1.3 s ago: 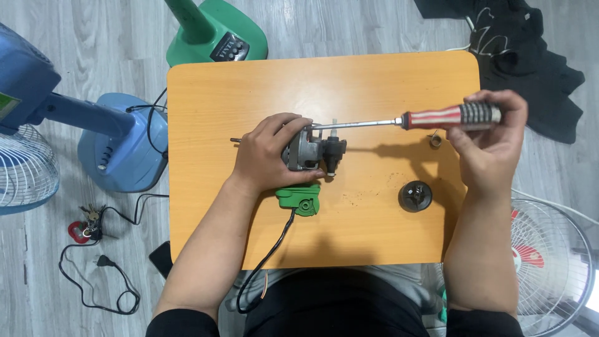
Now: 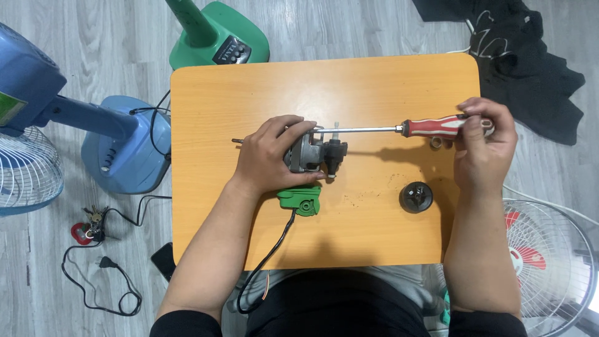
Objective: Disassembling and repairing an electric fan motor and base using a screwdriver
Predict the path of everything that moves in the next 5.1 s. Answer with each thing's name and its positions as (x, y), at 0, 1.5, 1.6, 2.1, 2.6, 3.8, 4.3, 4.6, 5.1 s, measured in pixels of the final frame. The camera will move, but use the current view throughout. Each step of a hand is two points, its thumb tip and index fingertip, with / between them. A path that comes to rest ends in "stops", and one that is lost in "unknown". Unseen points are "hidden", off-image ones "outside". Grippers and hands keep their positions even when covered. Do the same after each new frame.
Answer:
right hand: (470, 119)/(474, 110) (462, 125)/(482, 90) (460, 129)/(483, 88) (469, 129)/(485, 91) (483, 114)/(467, 102) (465, 115)/(467, 102) (458, 124)/(477, 102) (467, 111)/(466, 102) (453, 124)/(469, 107)

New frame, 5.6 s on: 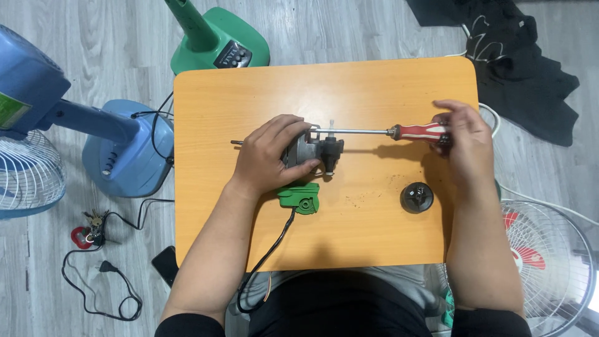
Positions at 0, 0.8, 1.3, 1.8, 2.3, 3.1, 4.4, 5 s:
screwdriver with red and white flag-pattern handle: (402, 132) (411, 123) (410, 126) (409, 126) (409, 127) (408, 132) (439, 125) (408, 134)
grey metal fan motor assembly: (301, 152) (302, 152) (302, 152) (301, 151) (300, 153) (300, 160) (308, 163) (304, 166)
left hand: (317, 159)/(308, 125) (317, 158)/(307, 125) (318, 158)/(306, 124) (318, 158)/(307, 124) (316, 160)/(307, 127) (302, 145)/(304, 137) (305, 155)/(303, 144) (291, 150)/(300, 144)
right hand: (456, 109)/(444, 103) (461, 134)/(487, 96) (475, 124)/(475, 108) (462, 124)/(470, 114) (457, 129)/(479, 103) (457, 133)/(469, 117) (499, 119)/(508, 110) (467, 119)/(473, 115)

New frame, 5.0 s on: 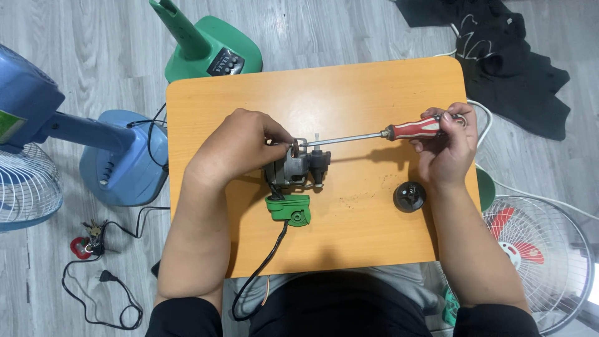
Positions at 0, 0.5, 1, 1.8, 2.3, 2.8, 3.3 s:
right hand: (450, 114)/(457, 111) (443, 115)/(450, 112) (446, 116)/(453, 113) (446, 117)/(455, 114) (447, 130)/(460, 120) stops

